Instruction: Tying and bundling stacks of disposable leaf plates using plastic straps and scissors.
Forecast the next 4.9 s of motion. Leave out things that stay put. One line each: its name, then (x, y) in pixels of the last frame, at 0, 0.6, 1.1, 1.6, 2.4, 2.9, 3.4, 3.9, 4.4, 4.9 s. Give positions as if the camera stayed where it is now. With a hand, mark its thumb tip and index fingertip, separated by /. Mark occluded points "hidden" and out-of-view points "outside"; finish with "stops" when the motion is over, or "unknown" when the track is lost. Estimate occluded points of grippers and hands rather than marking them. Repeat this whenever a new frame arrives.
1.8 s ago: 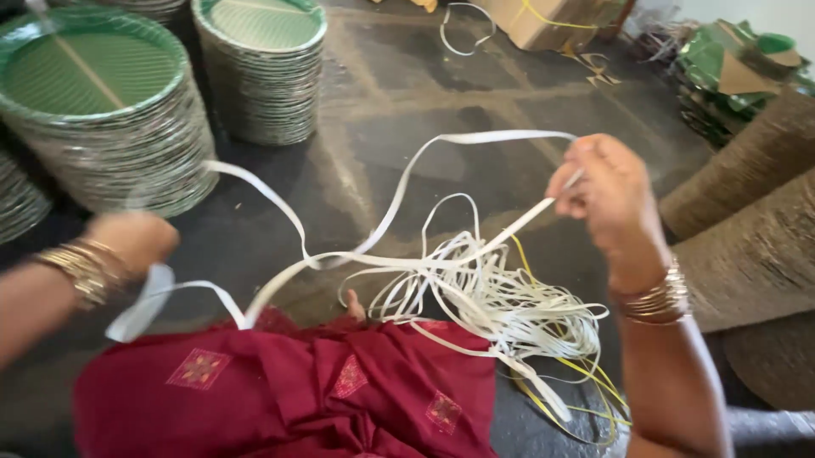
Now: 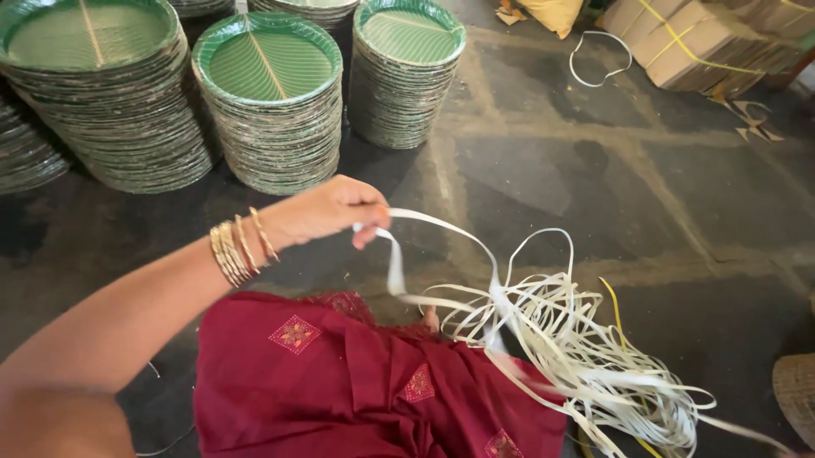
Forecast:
long white plastic strap: (427, 219) (461, 291) (463, 322) (450, 308) (419, 267) (455, 276) (420, 265) (401, 280) (418, 280) (426, 287)
left hand: (382, 217)/(384, 228) (464, 295)/(474, 301) (453, 321)/(465, 332) (448, 316)/(457, 329) (436, 321)/(438, 319) (433, 322)/(435, 321) (414, 343)/(439, 328) (431, 363)/(454, 342) (425, 359)/(449, 338) (422, 347)/(443, 321)
right hand: (770, 427)/(767, 401) (530, 280)/(521, 278) (507, 281)/(499, 295) (458, 314)/(464, 309) (470, 302)/(467, 288) (446, 326)/(442, 317) (437, 329)/(447, 312) (466, 328)/(457, 330) (451, 336)/(452, 333) (507, 316)/(494, 323)

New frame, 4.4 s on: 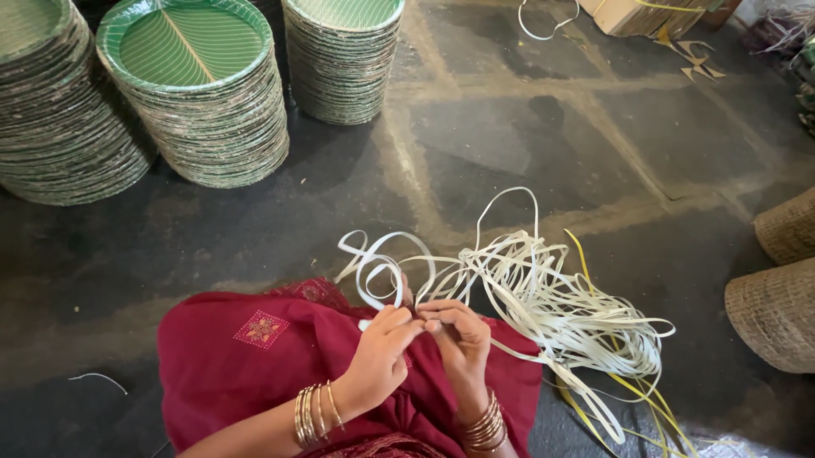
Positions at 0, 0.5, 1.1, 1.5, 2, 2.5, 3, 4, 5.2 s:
long white plastic strap: (386, 271) (396, 277) (398, 272) (383, 267) (387, 264) (387, 268) (398, 261) (382, 275) (406, 280)
left hand: (404, 350)/(425, 326) (400, 338)/(417, 309) (403, 326)/(390, 293) (402, 329)/(396, 299) (403, 320)/(404, 312) (405, 325)/(405, 317) (405, 340)/(408, 324) (420, 334)/(417, 330) (415, 314)/(421, 320)
right hand: (427, 323)/(427, 319) (480, 294)/(469, 302) (420, 325)/(416, 314) (412, 323)/(409, 316) (416, 323)/(415, 313) (418, 324)/(416, 316) (421, 332)/(423, 320) (425, 333)/(427, 325) (436, 328)/(431, 334)

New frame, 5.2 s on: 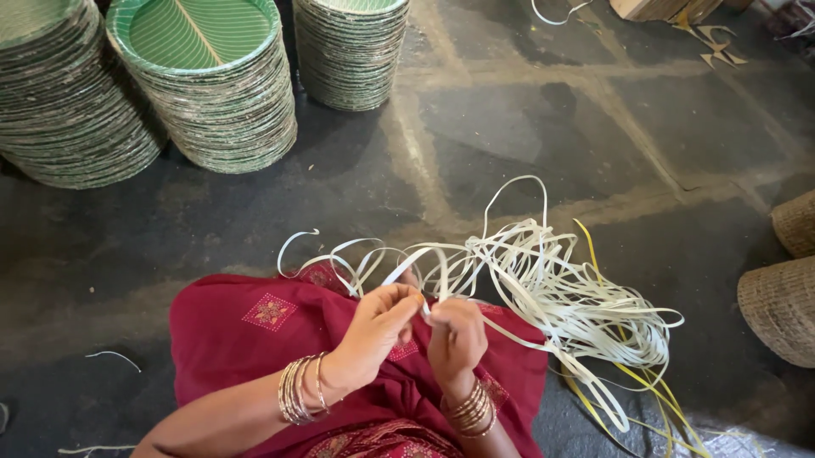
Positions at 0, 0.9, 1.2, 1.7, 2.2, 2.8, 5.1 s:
long white plastic strap: (407, 265) (396, 271) (398, 259) (401, 260) (415, 272) (400, 268) (382, 314)
left hand: (416, 299)/(422, 305) (422, 311)/(429, 299) (420, 319)/(425, 272) (423, 328)/(435, 285) (421, 339)/(426, 312) (423, 318)/(423, 309) (92, 289)/(70, 298)
right hand: (436, 313)/(431, 318) (430, 317)/(429, 309) (435, 316)/(432, 313) (433, 324)/(434, 315) (443, 326)/(438, 320) (435, 317)/(430, 315) (619, 389)/(618, 392)

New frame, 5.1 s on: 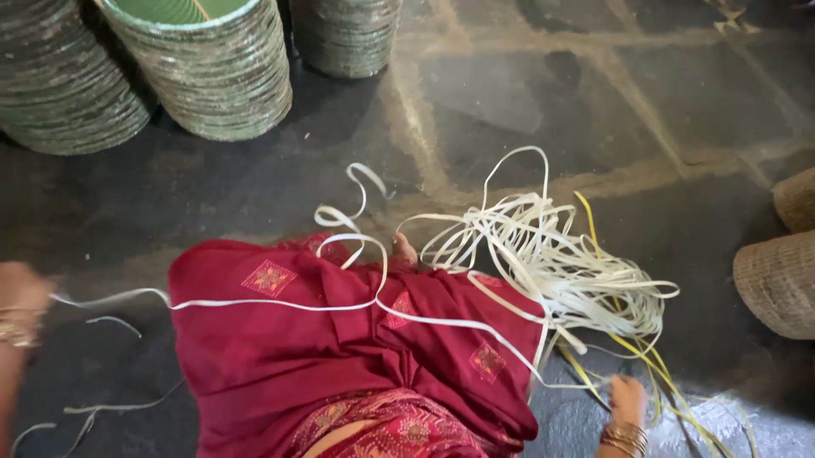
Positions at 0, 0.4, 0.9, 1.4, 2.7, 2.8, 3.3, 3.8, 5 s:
long white plastic strap: (377, 300) (369, 278) (372, 269) (390, 246) (415, 260) (414, 260) (397, 261) (417, 305) (353, 325)
left hand: (77, 272)/(55, 281) (310, 244)/(308, 244) (378, 266)/(385, 278) (392, 260)/(400, 254) (411, 305)/(410, 293) (409, 299)/(411, 290) (404, 319)/(399, 309) (398, 329)/(394, 320) (133, 232)/(116, 245)
right hand: (613, 377)/(612, 379) (515, 268)/(508, 249) (390, 288)/(391, 284) (405, 289)/(399, 279) (423, 295)/(421, 290) (425, 294)/(422, 289) (415, 315)/(414, 308) (436, 305)/(436, 302) (655, 396)/(652, 387)

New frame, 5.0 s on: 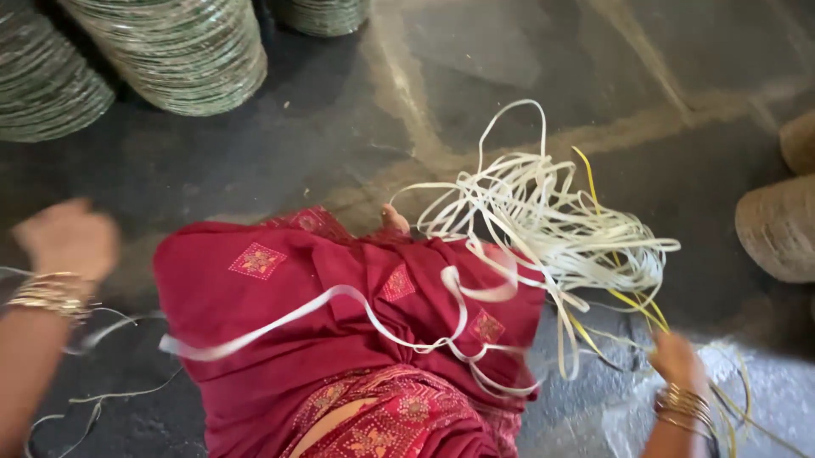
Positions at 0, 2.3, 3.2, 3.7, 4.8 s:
long white plastic strap: (350, 295) hidden (121, 202) (214, 106) (211, 127)
right hand: (657, 349)/(653, 340) (733, 387)/(748, 377) (319, 191)/(314, 185) (332, 206)/(329, 201) (413, 149)/(402, 130)

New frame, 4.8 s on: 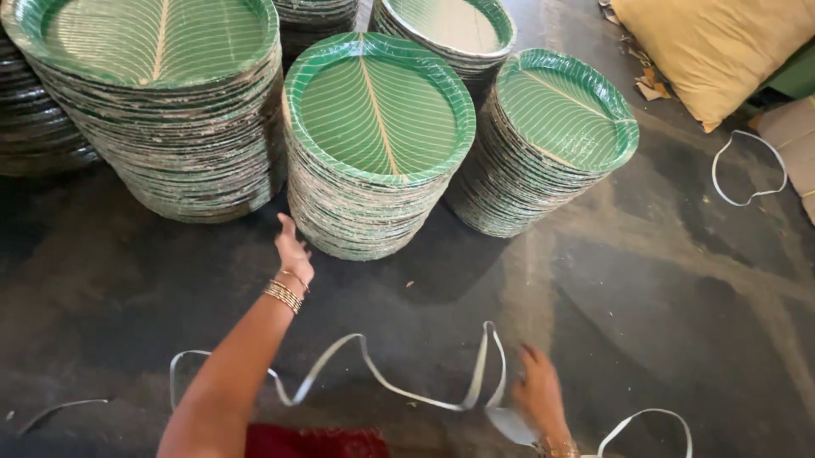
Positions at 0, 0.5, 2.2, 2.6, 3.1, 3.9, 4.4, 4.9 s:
long white plastic strap: (363, 356) (363, 356) (307, 396) outside (335, 398) (216, 333) (230, 313) (224, 324)
stack of green leaf plates: (373, 146) (374, 142) (437, 295) (437, 295) (437, 295) (424, 256) (426, 246) (422, 267)
left hand: (283, 213)/(298, 220) (279, 179)/(305, 177) outside outside/(433, 436) (381, 431)/(383, 424) (331, 337)/(320, 320) (329, 315)/(320, 304) (305, 282)/(319, 278)
right hand: (517, 381)/(512, 352) (442, 201)/(417, 193) (479, 376)/(471, 376) (469, 422)/(462, 414) (393, 441)/(393, 410) (414, 373)/(414, 365) (429, 350)/(435, 347) (441, 349)/(440, 336)

